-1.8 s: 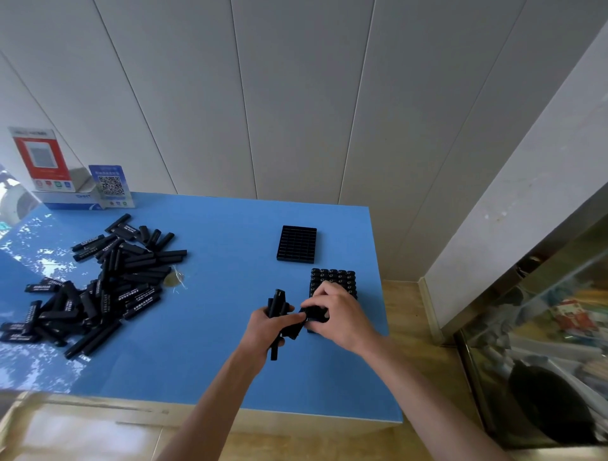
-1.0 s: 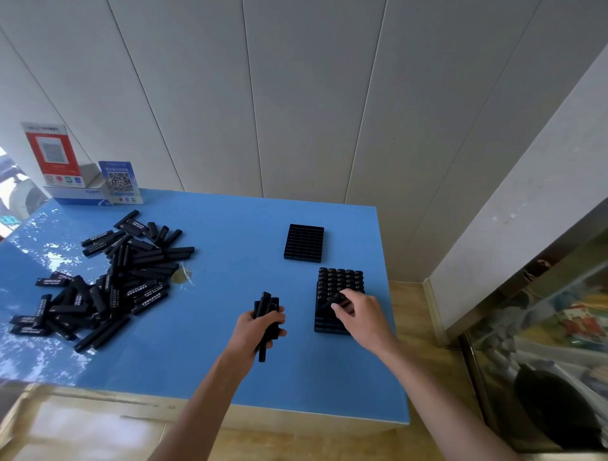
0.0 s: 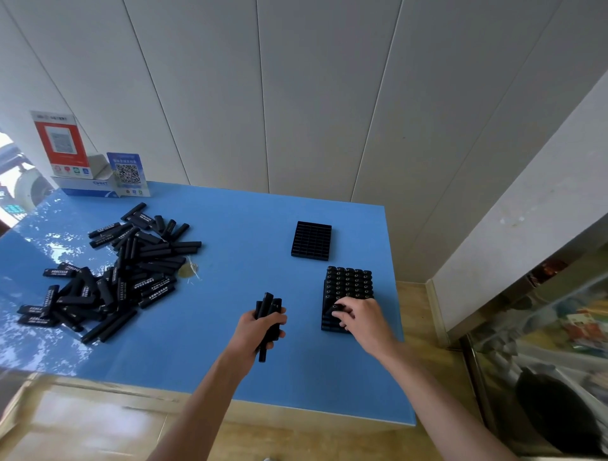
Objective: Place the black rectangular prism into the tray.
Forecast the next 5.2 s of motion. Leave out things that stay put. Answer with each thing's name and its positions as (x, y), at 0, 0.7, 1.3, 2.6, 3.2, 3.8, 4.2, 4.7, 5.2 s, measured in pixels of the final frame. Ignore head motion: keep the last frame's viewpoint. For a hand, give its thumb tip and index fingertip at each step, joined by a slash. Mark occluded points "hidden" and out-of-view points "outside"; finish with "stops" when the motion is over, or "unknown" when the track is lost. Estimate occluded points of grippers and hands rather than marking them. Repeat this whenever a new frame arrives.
bunch of black rectangular prisms: (267, 320) (268, 322) (285, 316) (285, 320) (280, 319) (287, 319) (307, 318) (315, 316) (302, 317)
black rectangular prism: hidden hidden (307, 312) (352, 311) (344, 310) hidden hidden hidden hidden
black rectangular prism: hidden hidden hidden hidden hidden (299, 309) (333, 305) (337, 319) (351, 308)
left hand: (285, 318)/(284, 313) (287, 318)/(283, 316) (307, 318)/(305, 312) (297, 312)/(297, 314) (291, 309)/(291, 311) (300, 307)/(301, 310) (319, 311)/(324, 312) (328, 307)/(333, 309) (317, 309)/(318, 310)
right hand: (336, 313)/(334, 304) (328, 310)/(346, 321) (330, 307)/(323, 298) (347, 315)/(353, 312) (346, 314)/(342, 310) (339, 307)/(351, 317) (327, 314)/(327, 300) (338, 322)/(338, 314) (345, 315)/(351, 322)

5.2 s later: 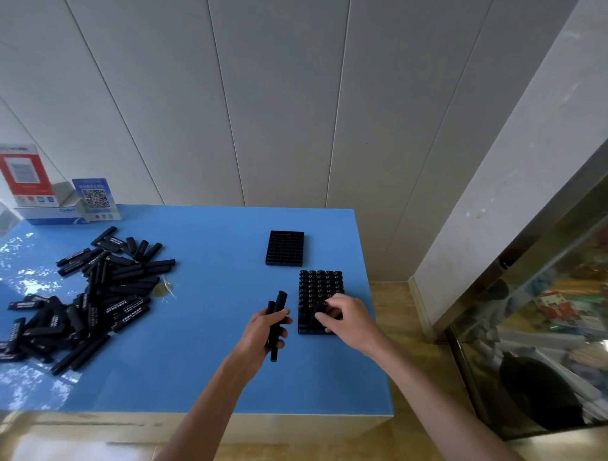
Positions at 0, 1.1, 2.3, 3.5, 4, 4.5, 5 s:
bunch of black rectangular prisms: (275, 322) (258, 328) (266, 328) (261, 319) (257, 319) (272, 318) (295, 315)
black rectangular prism: hidden hidden (287, 308) (335, 305) (333, 309) hidden hidden
left hand: (289, 313)/(291, 314) (264, 315)/(272, 318) (289, 316)/(286, 317) (270, 308)/(274, 304) (264, 305)/(269, 306) (276, 308)/(286, 312) (302, 303)/(308, 316)
right hand: (316, 315)/(323, 322) (333, 311)/(330, 307) (320, 299)/(326, 307) (336, 308)/(334, 300) (333, 313)/(331, 303) (331, 306)/(330, 300) (315, 320)/(312, 308)

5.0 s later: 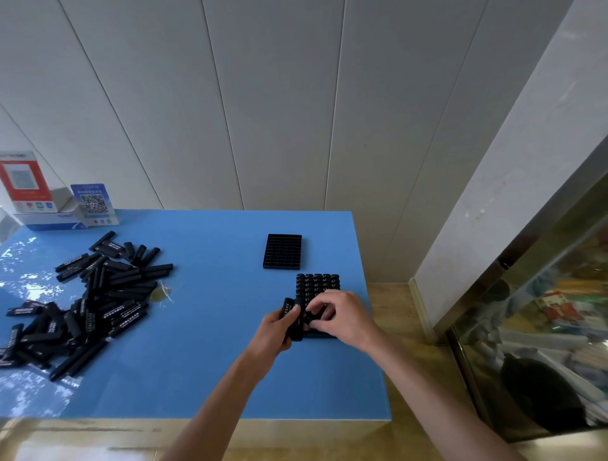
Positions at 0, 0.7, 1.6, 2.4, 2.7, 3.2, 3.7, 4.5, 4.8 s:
black rectangular prism: hidden (307, 320) (332, 311) (342, 314) (340, 310) hidden hidden hidden hidden
black rectangular prism: hidden hidden (269, 309) (265, 312) (271, 313) (295, 313) (311, 304) (307, 316) (307, 315)
left hand: (298, 307)/(304, 320) (304, 306)/(308, 320) (274, 309)/(277, 324) (267, 315)/(274, 320) (268, 323)/(278, 315) (295, 319)/(291, 321) (280, 318)/(284, 311) (256, 318)/(257, 306) (252, 318)/(254, 307)
right hand: (312, 324)/(308, 311) (308, 329)/(305, 311) (338, 314)/(337, 304) (339, 320)/(337, 313) (338, 316)/(337, 310) (298, 322)/(296, 312) (305, 311)/(308, 305) (309, 318)/(306, 312) (307, 317)/(306, 309)

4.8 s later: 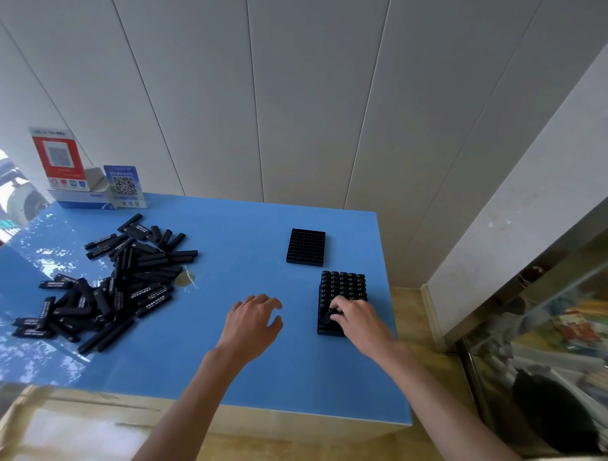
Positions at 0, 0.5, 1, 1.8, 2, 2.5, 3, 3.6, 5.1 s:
left hand: (279, 311)/(280, 300) (274, 310)/(275, 300) (275, 306)/(278, 292) (219, 349)/(218, 331) (165, 375)/(164, 356) outside outside outside (102, 238)/(95, 236)
right hand: (332, 314)/(332, 306) (326, 317)/(323, 308) (326, 306)/(329, 311) (265, 321)/(260, 311) (217, 339)/(214, 328) (35, 393)/(51, 376) outside/(6, 312) (45, 245)/(60, 242) (117, 260)/(127, 258)

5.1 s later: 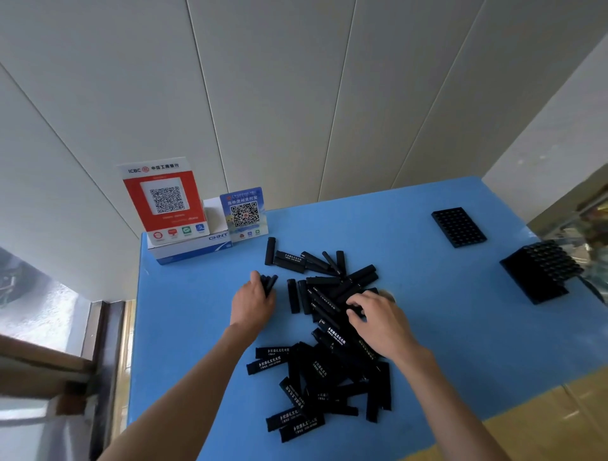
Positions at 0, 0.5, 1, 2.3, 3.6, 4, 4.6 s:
bunch of black rectangular prisms: (267, 284) (217, 281) (223, 317) (194, 351) (592, 451) outside outside
black rectangular prism: hidden hidden hidden (320, 283) outside outside outside
left hand: (269, 287)/(261, 287) (228, 280)/(221, 291) (241, 326)/(217, 320) (225, 335)/(210, 344) outside outside outside
right hand: (349, 307)/(348, 301) (320, 307)/(329, 289) (316, 310)/(324, 286) (308, 291)/(313, 284) outside outside outside

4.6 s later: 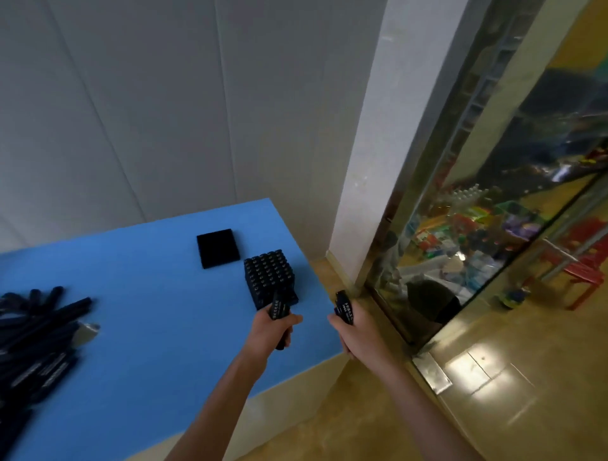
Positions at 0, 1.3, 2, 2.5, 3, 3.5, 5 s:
bunch of black rectangular prisms: (279, 317) (255, 323) (215, 345) (222, 339) (229, 336) (255, 324) (246, 326)
black rectangular prism: (344, 308) (282, 284) (277, 293) (276, 294) (274, 287) hidden hidden
left hand: (300, 320)/(289, 326) (252, 300)/(254, 310) (216, 319)/(217, 327) (227, 312)/(228, 322) (235, 312)/(235, 320) (272, 298)/(270, 308) (254, 305)/(256, 309)
right hand: (330, 316)/(334, 316) (279, 286)/(280, 289) (279, 294)/(276, 287) (275, 296)/(271, 289) (272, 290)/(272, 285) (266, 289)/(263, 293) (279, 287)/(281, 289)

